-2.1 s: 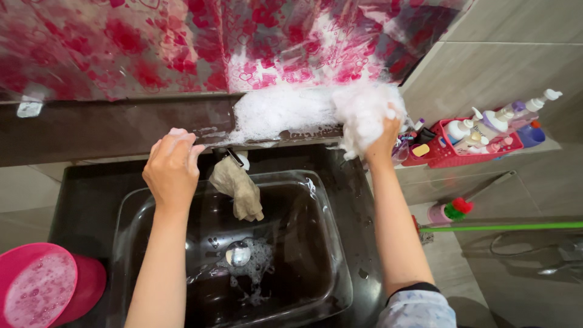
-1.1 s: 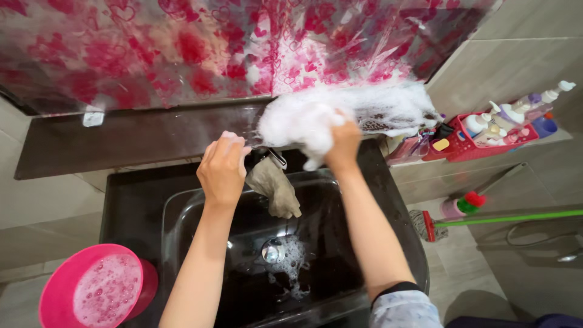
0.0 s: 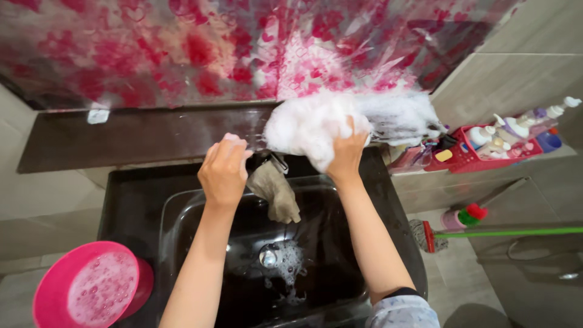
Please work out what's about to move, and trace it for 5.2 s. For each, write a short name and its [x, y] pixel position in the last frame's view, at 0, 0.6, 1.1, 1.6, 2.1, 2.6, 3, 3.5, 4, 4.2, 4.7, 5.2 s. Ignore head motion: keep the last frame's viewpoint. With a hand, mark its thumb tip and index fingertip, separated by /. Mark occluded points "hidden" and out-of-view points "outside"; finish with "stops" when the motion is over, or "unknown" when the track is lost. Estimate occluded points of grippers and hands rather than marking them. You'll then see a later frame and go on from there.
foamy white cloth: [330, 130] [377, 133] [351, 136] [358, 138] [385, 131] [292, 139] [337, 139] [330, 140] [282, 145] [323, 140] [337, 119] [238, 131]
left hand: [249, 150]/[244, 145] [248, 150]/[244, 143] [248, 149]/[244, 143] [248, 151]/[243, 144] [226, 153]/[220, 150] [221, 151]/[215, 149] [222, 151]/[217, 149] [220, 153]/[216, 151] [202, 157]/[204, 155] [199, 157]/[202, 155] [195, 157]/[192, 156] [193, 159]/[191, 157]
right hand: [312, 146]/[327, 124] [361, 143]/[382, 121] [331, 144]/[349, 126] [344, 148]/[360, 128] [362, 135]/[382, 122] [273, 150]/[286, 129] [323, 145]/[335, 124] [313, 142]/[330, 123] [270, 156]/[280, 133] [307, 152]/[320, 129] [346, 121]/[345, 106] [229, 142]/[234, 121]

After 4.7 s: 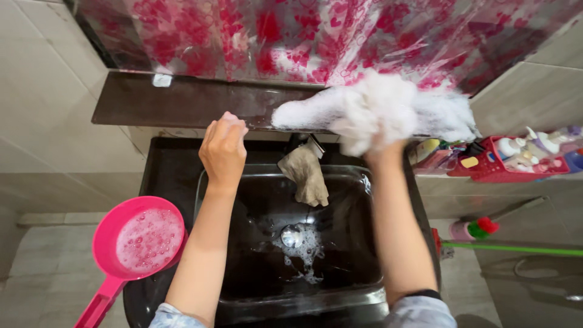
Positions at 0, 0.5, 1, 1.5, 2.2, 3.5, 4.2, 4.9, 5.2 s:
foamy white cloth: [375, 111] [283, 110] [307, 116] [319, 117] [304, 101] [325, 119] [327, 126] [385, 128] [394, 143]
right hand: [385, 114]/[384, 100] [275, 119]/[281, 100] [308, 129]/[307, 120] [307, 130]/[318, 116] [286, 111]/[298, 98] [334, 128]/[333, 120] [325, 138]/[322, 129] [366, 125]/[373, 116] [364, 127]/[375, 118]

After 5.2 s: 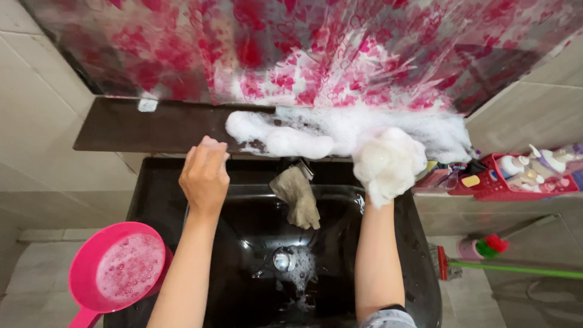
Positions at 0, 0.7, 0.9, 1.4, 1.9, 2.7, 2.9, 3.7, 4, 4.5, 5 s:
foamy white cloth: [388, 164] [430, 168] [439, 148] [378, 148] [332, 145] [370, 158] [335, 158] [366, 169] [337, 157] [301, 162] [378, 161]
left hand: [223, 152]/[224, 146] [222, 151]/[221, 144] [223, 152]/[223, 146] [222, 151]/[221, 144] [224, 150]/[223, 143] [223, 152]/[221, 145] [224, 152]/[222, 146] [152, 157]/[157, 157] [153, 156]/[156, 158] [161, 155]/[161, 157] [165, 151]/[161, 152]
right hand: [357, 147]/[369, 138] [425, 153]/[438, 149] [440, 132]/[462, 132] [365, 142]/[388, 140] [317, 146]/[333, 133] [356, 159]/[383, 150] [327, 159]/[340, 148] [359, 166]/[364, 152] [338, 150]/[357, 145] [299, 174]/[294, 154] [372, 165]/[376, 153]

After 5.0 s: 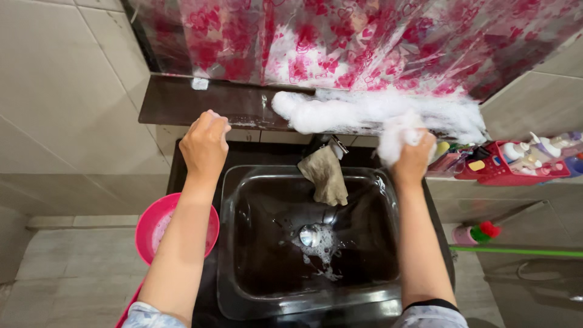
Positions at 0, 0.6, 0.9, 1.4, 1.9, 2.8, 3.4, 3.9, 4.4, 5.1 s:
foamy white cloth: [404, 139] [298, 121] [284, 120] [348, 126] [289, 130] [359, 127] [271, 125] [349, 125] [357, 118] [301, 115]
right hand: [398, 143]/[402, 132] [289, 133]/[292, 114] [273, 136]/[264, 120] [330, 139]/[331, 125] [279, 138]/[277, 124] [342, 136]/[349, 124] [260, 140]/[255, 123] [335, 144]/[339, 125] [376, 108]/[386, 94] [293, 131]/[307, 102]

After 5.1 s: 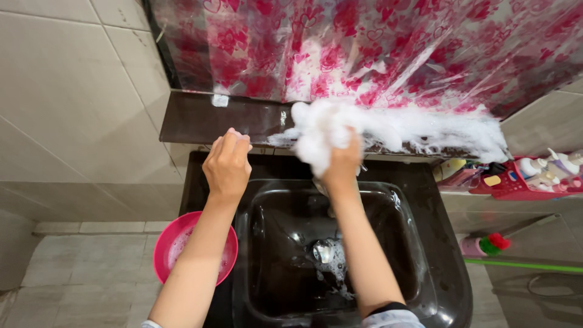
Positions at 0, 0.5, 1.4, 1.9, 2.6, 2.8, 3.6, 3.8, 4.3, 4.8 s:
foamy white cloth: [325, 135] [332, 139] [283, 145] [309, 136] [254, 143] [305, 109] [220, 119] [247, 124] [243, 120] [213, 120]
left hand: [247, 141]/[247, 139] [247, 143]/[248, 143] [213, 144]/[209, 149] [186, 144]/[181, 138] [189, 144]/[185, 140] [187, 143]/[182, 137] [184, 144]/[178, 138] [181, 143]/[175, 137] [176, 143]/[170, 137] [170, 142]/[164, 139]
right hand: [316, 150]/[332, 122] [321, 142]/[329, 125] [275, 151]/[280, 136] [300, 144]/[309, 127] [250, 140]/[258, 123] [303, 105]/[307, 99] [216, 122]/[220, 113] [236, 131]/[248, 123] [234, 136]/[246, 112] [206, 119]/[212, 115]

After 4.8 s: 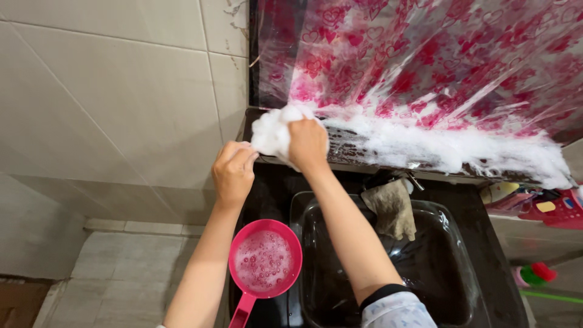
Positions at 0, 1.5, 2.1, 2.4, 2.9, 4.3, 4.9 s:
foamy white cloth: [289, 135] [314, 134] [314, 147] [290, 137] [338, 138] [328, 154] [334, 152]
right hand: [283, 134]/[289, 130] [301, 132]/[308, 130] [292, 148]/[303, 127] [268, 138]/[276, 117] [328, 139]/[338, 137] [314, 162]/[323, 148] [316, 153]/[331, 135]

